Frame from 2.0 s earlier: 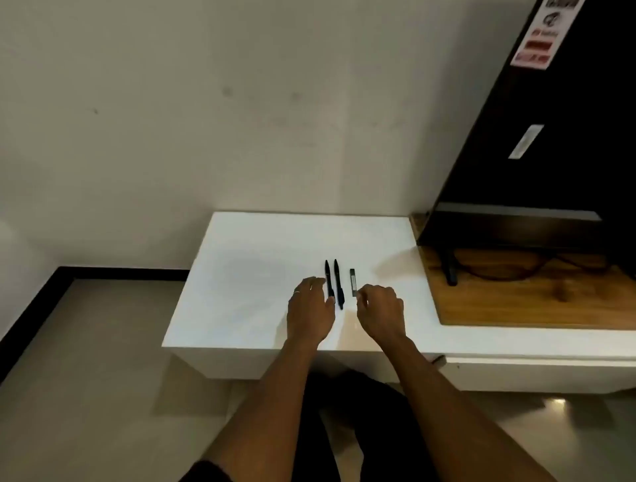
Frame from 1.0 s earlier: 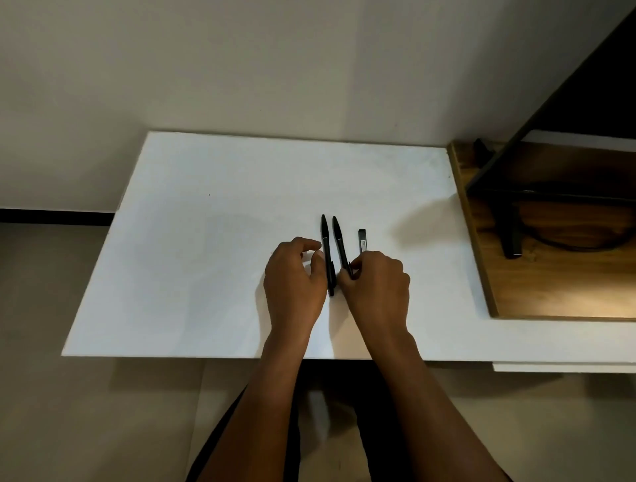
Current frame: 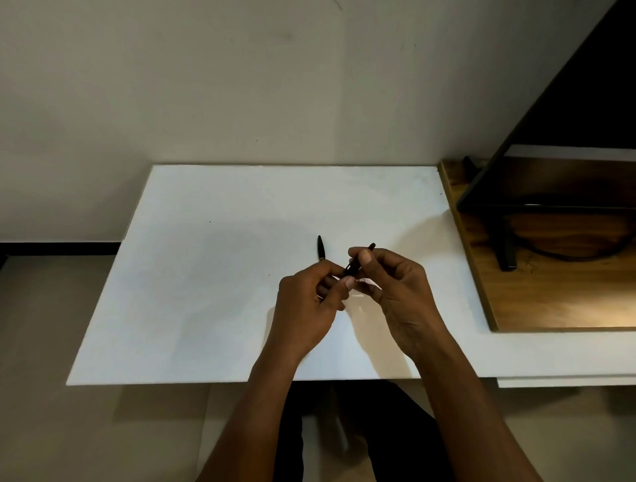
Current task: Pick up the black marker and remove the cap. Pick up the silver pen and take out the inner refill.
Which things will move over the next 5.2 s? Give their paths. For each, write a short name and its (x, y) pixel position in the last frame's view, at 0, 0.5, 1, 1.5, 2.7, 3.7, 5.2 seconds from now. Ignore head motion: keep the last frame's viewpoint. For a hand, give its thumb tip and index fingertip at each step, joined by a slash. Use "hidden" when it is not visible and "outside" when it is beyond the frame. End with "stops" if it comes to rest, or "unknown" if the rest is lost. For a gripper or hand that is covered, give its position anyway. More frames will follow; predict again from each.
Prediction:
black mechanical pencil: (338, 279) (336, 283) (320, 285) (324, 290) (321, 297) (318, 289) (314, 291)
clear silver lead refill case: (360, 270) (360, 270) (360, 270) (360, 270) (360, 270) (360, 270) (341, 284)
small black pencil cap: (372, 246) (378, 259) (383, 270) (388, 281) (384, 281) (377, 278) hidden
square black case lid: (358, 251) (358, 251) (358, 251) (358, 251) (358, 251) (358, 251) (354, 276)
left hand: (349, 276)/(347, 278) (349, 272)/(351, 273) (334, 269)/(343, 282) (344, 277)/(342, 281) (343, 281)/(344, 285) (336, 272)/(337, 274) (348, 282)/(349, 287)
right hand: (364, 254)/(351, 255) (368, 256)/(363, 253) (403, 257)/(400, 256) (384, 263)/(382, 263) (391, 292)/(388, 287) (383, 265)/(386, 272) (358, 262)/(354, 270)

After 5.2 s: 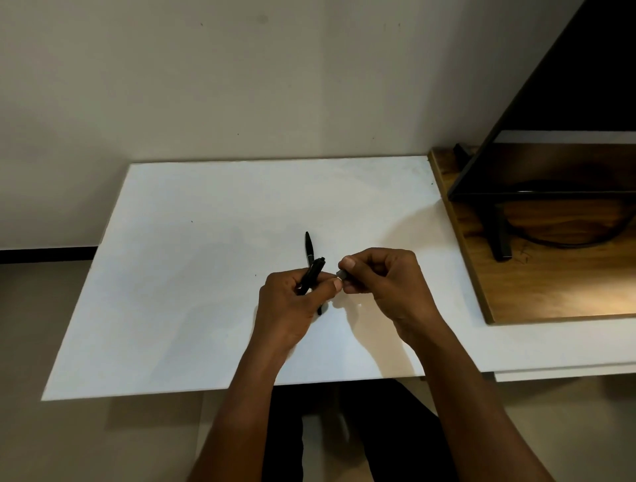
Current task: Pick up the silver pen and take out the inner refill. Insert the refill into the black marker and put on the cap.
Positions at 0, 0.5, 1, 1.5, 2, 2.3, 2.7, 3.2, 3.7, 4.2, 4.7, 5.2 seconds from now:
black mechanical pencil: (300, 290) (298, 288) (299, 289) (287, 279) (279, 279) (277, 281) (278, 283) (276, 289) (282, 296) (304, 288) (309, 295) (312, 295)
clear silver lead refill case: (331, 281) (328, 276) (329, 277) (319, 273) (315, 268) (316, 266) (313, 266) (307, 266) (305, 265) (339, 271) (355, 302) (356, 298)
square black case lid: (343, 273) (366, 271) (388, 269) stops
thin pencil lead: hidden hidden hidden hidden hidden hidden (339, 259) (340, 253) (386, 245) (344, 284) (349, 303) (362, 260)
left hand: (336, 279)/(338, 285) (334, 269)/(335, 267) (334, 271)/(334, 270) (329, 263)/(320, 256) (319, 257)/(312, 260) (315, 258)/(309, 261) (308, 256)/(306, 265) (300, 256)/(299, 266) (300, 260)/(303, 268) (329, 265)/(333, 267) (335, 275)/(337, 285) (335, 270)/(339, 276)
right hand: (347, 258)/(343, 267) (392, 255)/(400, 256) (381, 241)/(382, 251) (347, 271)/(338, 272) (343, 274)/(335, 267) (347, 266)/(346, 258) (352, 251)/(352, 245) (359, 245)/(356, 237) (408, 238)/(407, 230) (353, 261)/(349, 261) (364, 279)/(363, 280) (381, 242)/(380, 238)

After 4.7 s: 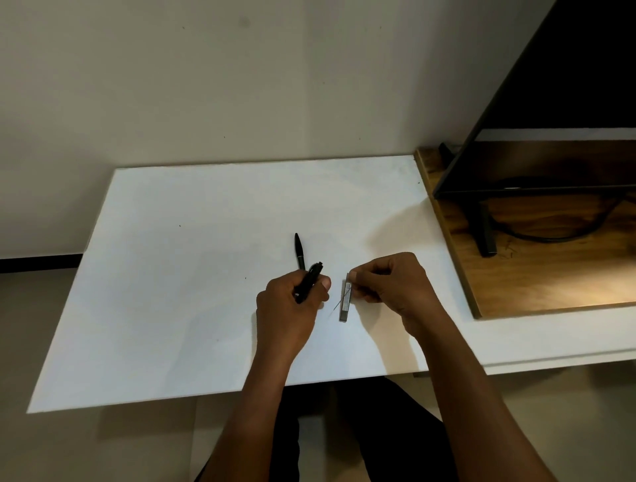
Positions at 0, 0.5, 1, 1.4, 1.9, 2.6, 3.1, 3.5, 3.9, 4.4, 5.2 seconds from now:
thin pencil lead: (339, 302) (350, 260) (351, 254) (345, 260) hidden hidden hidden hidden hidden hidden hidden
tiny white eraser: hidden hidden hidden hidden (367, 282) (366, 282) (352, 269) (338, 257) (338, 266) (344, 282) (344, 279)
left hand: (325, 275)/(326, 285) (324, 271)/(328, 277) (335, 277)/(336, 273) (339, 278)/(337, 273) (326, 269)/(329, 256) (323, 264)/(318, 249) (325, 269)/(326, 266) (330, 272)/(330, 266) (331, 278)/(331, 270) (334, 286)/(334, 274) (334, 288)/(336, 275)
right hand: (354, 278)/(352, 280) (368, 242)/(368, 237) (373, 234)/(372, 228) (355, 242)/(357, 235) (384, 255)/(382, 252) (366, 282)/(366, 276) (361, 261)/(360, 257) (344, 260)/(342, 254) (344, 269)/(342, 266) (352, 283)/(349, 284) (351, 277)/(348, 279)

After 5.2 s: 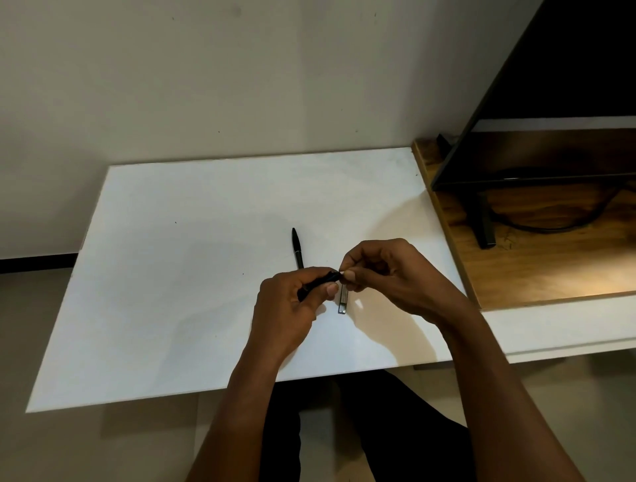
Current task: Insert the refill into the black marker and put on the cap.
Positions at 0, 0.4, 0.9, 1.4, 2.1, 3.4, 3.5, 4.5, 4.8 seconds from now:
black mechanical pencil: (302, 293) (302, 291) (303, 291) (297, 286) (303, 287) (308, 283) (309, 283) (407, 262) (408, 263)
small black pencil cap: (359, 275) (359, 275) (359, 275) (359, 275) (358, 277) hidden hidden (451, 233) (451, 234)
tiny white eraser: (342, 273) (340, 269) (340, 268) (329, 256) (331, 256) hidden hidden hidden hidden
left hand: (332, 282)/(333, 269) (331, 279)/(338, 268) (332, 278)/(333, 263) (321, 269)/(325, 250) (327, 271)/(322, 248) (330, 270)/(328, 273) (331, 271)/(329, 274) (352, 296)/(361, 289) (349, 292)/(359, 284)
right hand: (349, 271)/(345, 273) (348, 265)/(343, 267) (345, 266)/(343, 269) (379, 253)/(376, 252) (359, 275)/(361, 277) (339, 258)/(332, 254) (339, 259)/(332, 254) (437, 222)/(434, 244) (438, 221)/(432, 240)

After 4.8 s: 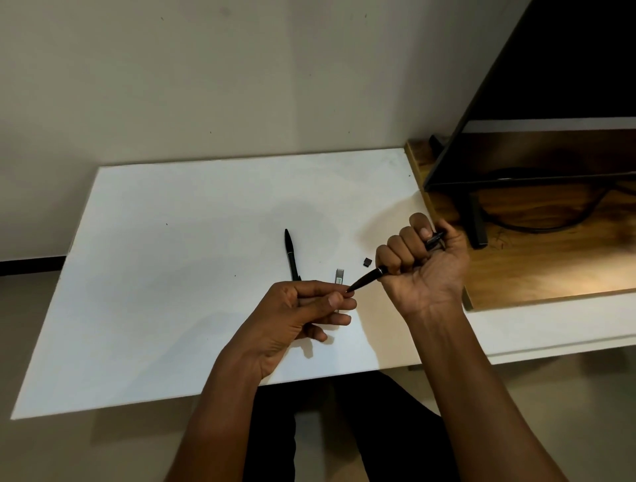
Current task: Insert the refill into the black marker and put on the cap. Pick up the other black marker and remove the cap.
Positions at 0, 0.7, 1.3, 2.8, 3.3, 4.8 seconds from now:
black mechanical pencil: (396, 263) (395, 263) (375, 256) (290, 268) stops
black mechanical pencil: (294, 270) (294, 270) (294, 270) (277, 266) (289, 262) (281, 268)
small black pencil cap: (441, 234) (439, 234) (406, 224) (285, 228) stops
left hand: (341, 293)/(351, 285) (341, 290)/(350, 284) (320, 273)/(332, 282) (272, 258)/(278, 261) (286, 244)/(304, 242) (300, 252)/(307, 251)
right hand: (429, 221)/(424, 240) (425, 223)/(422, 240) (388, 225)/(376, 211) (315, 243)/(326, 252) (311, 252)/(296, 237) (351, 236)/(347, 235)

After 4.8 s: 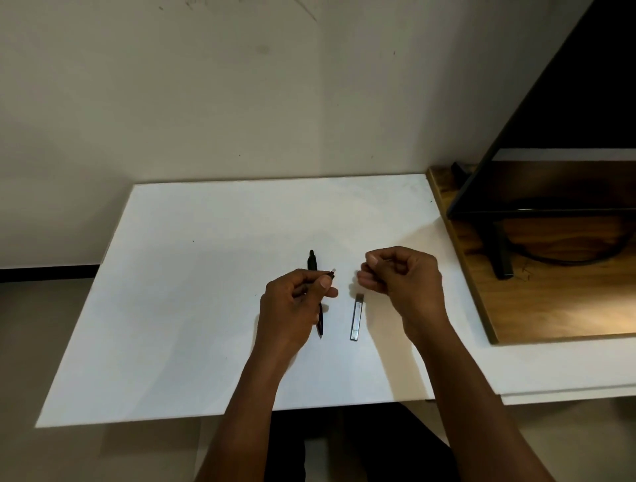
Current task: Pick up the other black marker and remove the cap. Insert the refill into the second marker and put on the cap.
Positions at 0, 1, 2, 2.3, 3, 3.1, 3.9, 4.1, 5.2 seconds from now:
black mechanical pencil: (303, 291) (305, 294) (313, 298) (301, 298) (293, 297) (292, 298) (312, 314) (311, 307) (307, 310)
small black pencil cap: hidden (361, 276) (348, 294) (343, 301) stops
left hand: (322, 275)/(329, 275) (325, 282)/(330, 278) (334, 286)/(342, 280) (322, 282)/(327, 279) (311, 277)/(315, 274) (312, 277)/(316, 274) (320, 274)/(328, 260) (308, 267)/(312, 251) (327, 282)/(329, 274)
right hand: (373, 261)/(368, 260) (369, 277)/(372, 257) (349, 276)/(348, 280) (382, 261)/(376, 262) (338, 302)/(335, 303) (343, 298)/(336, 299) (357, 263)/(353, 256) (369, 262)/(364, 259) (356, 288)/(370, 308)

